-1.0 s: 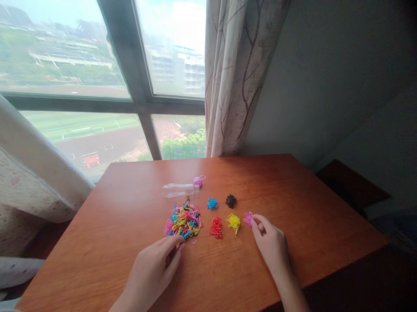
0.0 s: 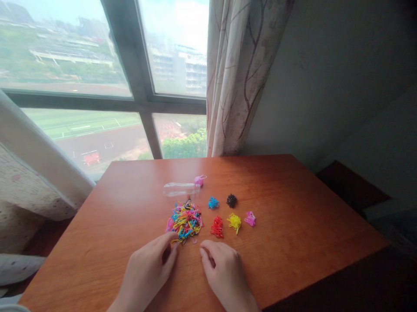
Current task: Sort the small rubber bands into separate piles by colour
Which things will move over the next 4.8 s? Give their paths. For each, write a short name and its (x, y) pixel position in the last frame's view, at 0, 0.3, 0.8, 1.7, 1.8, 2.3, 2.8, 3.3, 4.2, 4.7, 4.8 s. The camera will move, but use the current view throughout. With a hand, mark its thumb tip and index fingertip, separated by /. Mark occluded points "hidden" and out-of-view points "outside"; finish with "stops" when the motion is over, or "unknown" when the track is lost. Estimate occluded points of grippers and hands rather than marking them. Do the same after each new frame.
blue rubber band: hidden hidden (183, 237) (185, 239) (185, 239) (185, 239) (203, 211) (211, 199) hidden hidden hidden
pink rubber band: (194, 241) (194, 241) (194, 241) (194, 241) (194, 241) (194, 241) (194, 241) (194, 241) (195, 240) (241, 224) (248, 219)
left hand: (175, 244)/(178, 238) (182, 239)/(187, 234) (179, 240)/(184, 236) (178, 244)/(183, 242) (178, 244)/(183, 243) (178, 245)/(183, 244) (200, 213)/(200, 216) (207, 198)/(206, 202) (182, 249)/(186, 252) stops
right hand: (207, 249)/(200, 252) (207, 251)/(201, 254) (206, 251)/(201, 255) (206, 252)/(201, 257) (206, 252)/(201, 257) (206, 252)/(200, 256) (206, 253)/(200, 256) (207, 254)/(200, 257) (201, 244)/(197, 249) (241, 226)/(240, 231) (251, 221)/(251, 224)

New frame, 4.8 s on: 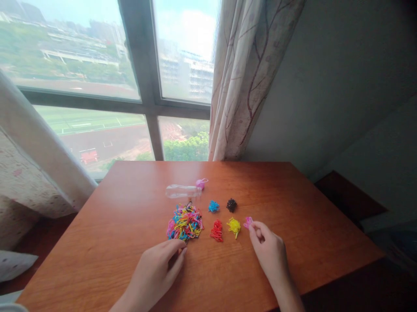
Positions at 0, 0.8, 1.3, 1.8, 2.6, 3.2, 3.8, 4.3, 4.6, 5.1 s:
red rubber band: hidden hidden hidden hidden hidden (192, 241) (191, 239) (213, 226) (210, 233) (210, 233)
black rubber band: hidden hidden hidden hidden hidden (194, 248) (196, 249) (193, 256) (193, 257) (214, 234)
left hand: (182, 251)/(186, 254) (182, 250)/(185, 254) (182, 252)/(186, 253) (182, 240)/(188, 232) (181, 240)/(186, 236) (187, 251)/(189, 256) (189, 240)/(190, 244) (210, 224)/(211, 231) (201, 222)/(202, 226) (185, 252)/(189, 256)
right hand: (251, 226)/(250, 229) (233, 233)/(229, 237) (202, 253)/(197, 258) (201, 258)/(196, 261) (200, 258)/(197, 264) (202, 254)/(195, 239) (205, 254)/(198, 254) (204, 261)/(195, 259) (203, 260)/(196, 261) (221, 238)/(214, 237)

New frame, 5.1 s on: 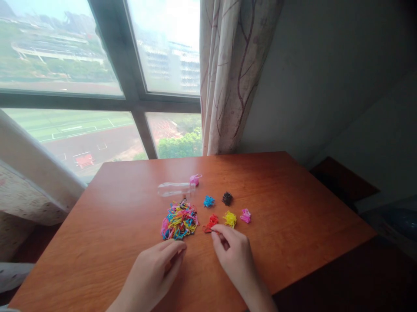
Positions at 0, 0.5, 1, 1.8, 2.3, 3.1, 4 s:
black rubber band: (210, 230) (229, 202) (225, 199) hidden hidden hidden hidden
left hand: (180, 250)/(185, 254) (180, 257)/(184, 263) (180, 257)/(185, 264) (179, 255)/(185, 258) (171, 243)/(175, 239) (170, 241)/(174, 240) (172, 233)/(176, 231)
right hand: (217, 233)/(210, 233) (234, 203)/(231, 204) (228, 202)/(228, 207) (219, 219)/(218, 225) (202, 248)/(200, 258) stops

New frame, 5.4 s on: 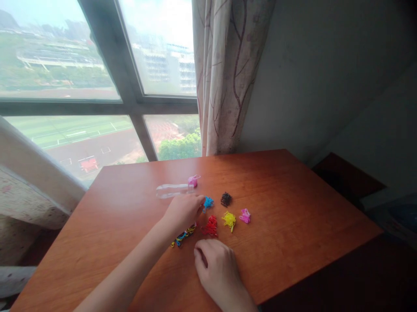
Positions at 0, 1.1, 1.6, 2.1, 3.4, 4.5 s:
red rubber band: hidden (188, 220) (200, 225) hidden hidden hidden
black rubber band: hidden (200, 223) (200, 222) (200, 221) (226, 204) hidden
left hand: (199, 206)/(199, 209) (181, 226)/(188, 224) (193, 225)/(194, 230) (171, 252)/(178, 253) (171, 256)/(180, 254) (174, 253)/(177, 252)
right hand: (202, 253)/(196, 258) (202, 252)/(197, 258) (205, 246)/(199, 250) (206, 222)/(205, 226) (230, 205)/(228, 208) (217, 221)/(215, 226)

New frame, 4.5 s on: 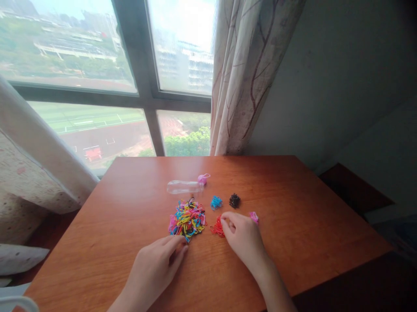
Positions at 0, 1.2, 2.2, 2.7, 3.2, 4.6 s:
black rubber band: hidden (190, 234) (228, 194) hidden hidden hidden
yellow rubber band: hidden (192, 241) (192, 241) (192, 241) (191, 239) (239, 229)
left hand: (182, 248)/(184, 247) (186, 238)/(189, 238) (225, 197)/(220, 197) (186, 229)/(188, 233) (183, 241)/(185, 244) (183, 241)/(188, 243)
right hand: (225, 221)/(222, 225) (209, 250)/(204, 256) (208, 250)/(202, 254) (205, 251)/(200, 255) (198, 244)/(195, 248) (242, 230)/(240, 234)

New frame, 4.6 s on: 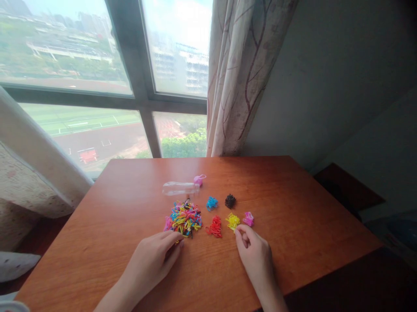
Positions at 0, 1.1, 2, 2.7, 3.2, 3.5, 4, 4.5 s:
black rubber band: hidden hidden (193, 236) (234, 203) (234, 203) hidden hidden hidden
left hand: (178, 243)/(184, 245) (165, 242)/(173, 239) (171, 246)/(176, 249) (172, 247)/(180, 249) (173, 247)/(180, 249) (173, 247)/(179, 249) (181, 243)/(177, 249) (175, 246)/(177, 250)
right hand: (238, 230)/(236, 234) (203, 251)/(200, 260) (199, 239)/(194, 243) (238, 205)/(235, 207) (238, 204)/(235, 205) (221, 229)/(216, 233) (210, 247)/(205, 254) (210, 247)/(205, 255)

